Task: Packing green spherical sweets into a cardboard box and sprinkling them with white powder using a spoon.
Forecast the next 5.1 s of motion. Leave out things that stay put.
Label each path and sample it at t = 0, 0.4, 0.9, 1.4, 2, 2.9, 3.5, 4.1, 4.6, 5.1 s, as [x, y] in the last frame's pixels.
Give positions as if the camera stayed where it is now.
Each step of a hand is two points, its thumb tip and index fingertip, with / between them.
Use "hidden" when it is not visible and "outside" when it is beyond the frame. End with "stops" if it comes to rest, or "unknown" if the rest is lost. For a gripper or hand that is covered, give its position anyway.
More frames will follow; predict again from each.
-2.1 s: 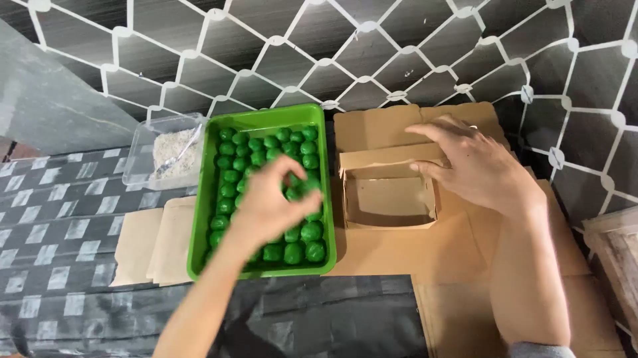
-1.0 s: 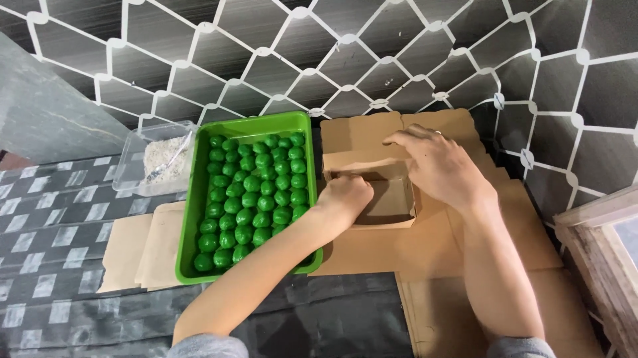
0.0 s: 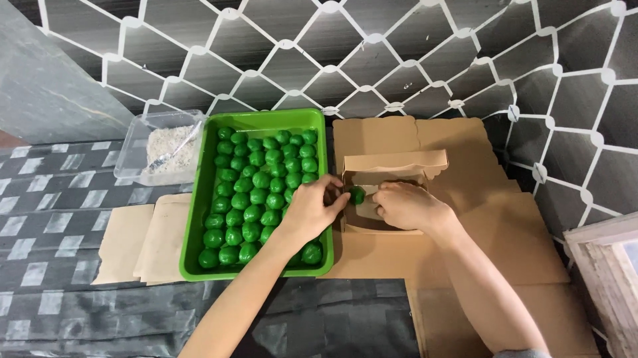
green round sweet: [282, 137] [282, 137] [282, 137] [282, 137] [289, 142] [303, 152] [374, 204] [372, 195] [371, 192] [370, 190]
left hand: [348, 197]/[342, 189] [349, 198]/[343, 190] [349, 198]/[341, 190] [344, 200]/[340, 190] [274, 134]/[271, 125] [304, 169]/[293, 134] [374, 219]/[363, 186] [344, 213]/[335, 195] [350, 221]/[338, 199] [348, 220]/[337, 199]
right hand: [383, 211]/[388, 212] [382, 213]/[387, 210] [386, 214]/[390, 212] [390, 206]/[388, 209] [438, 217]/[428, 188] [392, 220]/[375, 188] [380, 217]/[367, 198] [374, 207]/[372, 185] [381, 206]/[386, 196] [379, 203]/[387, 199]

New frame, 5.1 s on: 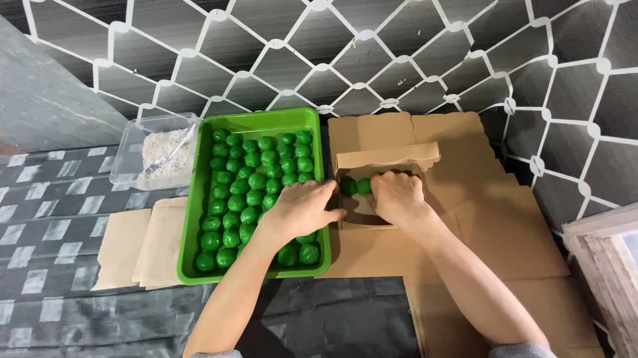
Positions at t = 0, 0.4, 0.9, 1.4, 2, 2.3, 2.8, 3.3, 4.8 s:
green round sweet: [303, 137] [303, 137] [303, 137] [301, 138] [297, 139] [340, 176] [362, 181] stops
left hand: [342, 217]/[331, 196] [343, 217]/[332, 193] [261, 156]/[256, 146] [283, 141]/[310, 126] [298, 153]/[300, 133] [342, 196]/[343, 160] [356, 204]/[358, 173] [356, 186]/[355, 191] [345, 181]/[339, 183]
right hand: [374, 199]/[382, 195] [371, 196]/[382, 194] [387, 206]/[386, 193] [415, 220]/[403, 178] [393, 209]/[374, 180] [362, 208]/[349, 166] [362, 193]/[364, 162] [363, 200]/[361, 169] [362, 204]/[365, 178]

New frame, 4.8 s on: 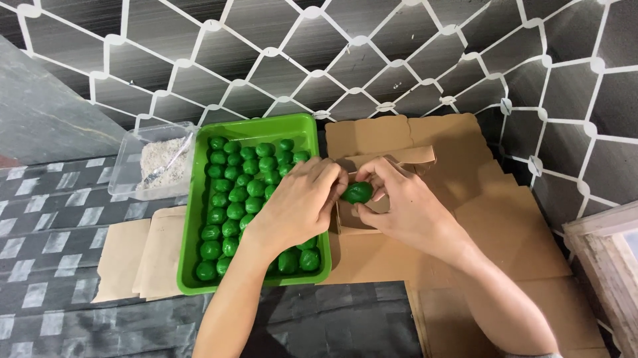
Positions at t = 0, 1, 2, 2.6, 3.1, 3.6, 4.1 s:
green round sweet: [358, 192] [359, 191] [379, 196] stops
left hand: [341, 188]/[335, 190] [345, 190]/[339, 192] [304, 174]/[301, 183] [293, 186]/[304, 190] [278, 183]/[292, 179] [234, 133]/[235, 126] [288, 149]/[283, 143]
right hand: [359, 210]/[361, 184] [356, 206]/[361, 182] [384, 206]/[387, 200] [398, 197]/[393, 196] [388, 200]/[391, 200] [370, 212]/[377, 196] [371, 218]/[372, 191]

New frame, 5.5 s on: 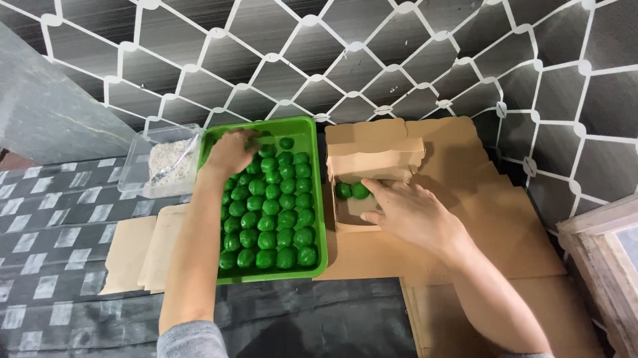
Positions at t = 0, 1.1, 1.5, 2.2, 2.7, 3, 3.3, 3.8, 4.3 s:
green round sweet: [254, 142] [362, 191] [386, 181] [390, 184] stops
left hand: [260, 149]/[262, 139] [360, 196]/[349, 177] [361, 213]/[366, 208] [371, 227]/[356, 218] [368, 227]/[358, 220] [348, 214]/[350, 217] [310, 206]/[320, 207] [266, 192]/[264, 195] [244, 158]/[239, 170]
right hand: [372, 215]/[369, 179] [366, 205]/[348, 184] [394, 195]/[387, 185] [392, 201]/[390, 201] [400, 199]/[395, 191] [421, 200]/[406, 190] [401, 207]/[396, 207] [393, 206]/[391, 208] [428, 204]/[411, 162]

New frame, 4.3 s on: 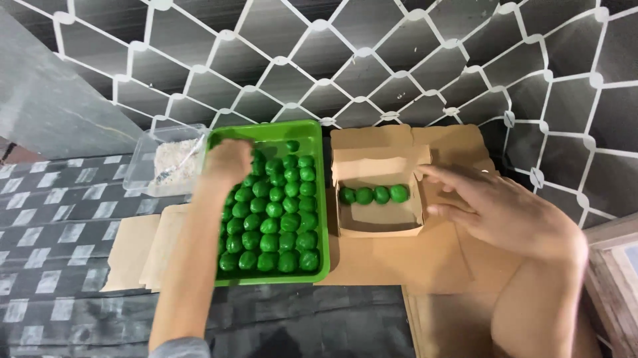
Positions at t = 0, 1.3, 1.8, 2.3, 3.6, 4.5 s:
green round sweet: hidden [350, 180] [355, 191] [355, 214] [352, 208] [351, 208]
left hand: [249, 157]/[244, 168] [345, 181]/[344, 164] [339, 187]/[340, 173] [326, 211]/[315, 197] [320, 212]/[326, 202] [296, 152]/[301, 135]
right hand: [434, 210]/[419, 167] [353, 199]/[343, 164] [356, 204]/[346, 178] [356, 223]/[361, 216] [361, 219]/[367, 215] [388, 207]/[379, 181]

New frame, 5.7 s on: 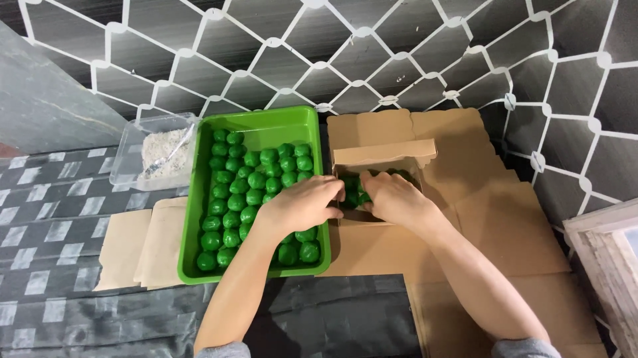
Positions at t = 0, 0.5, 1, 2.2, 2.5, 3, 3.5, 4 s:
green round sweet: [234, 138] [234, 138] [234, 138] [319, 180] [356, 186] [386, 202] [382, 201] [379, 198]
left hand: [338, 216]/[341, 196] [340, 218]/[335, 201] [281, 191]/[285, 181] [322, 196]/[313, 174] [358, 197]/[344, 166] [345, 216]/[336, 201] [342, 232]/[327, 210] [338, 237]/[330, 210]
right hand: [366, 209]/[369, 190] [383, 199]/[389, 203] [382, 205]/[390, 210] [365, 207]/[341, 169] [352, 200]/[338, 174] [392, 211]/[393, 198] [396, 207]/[396, 200] [398, 204]/[392, 204]

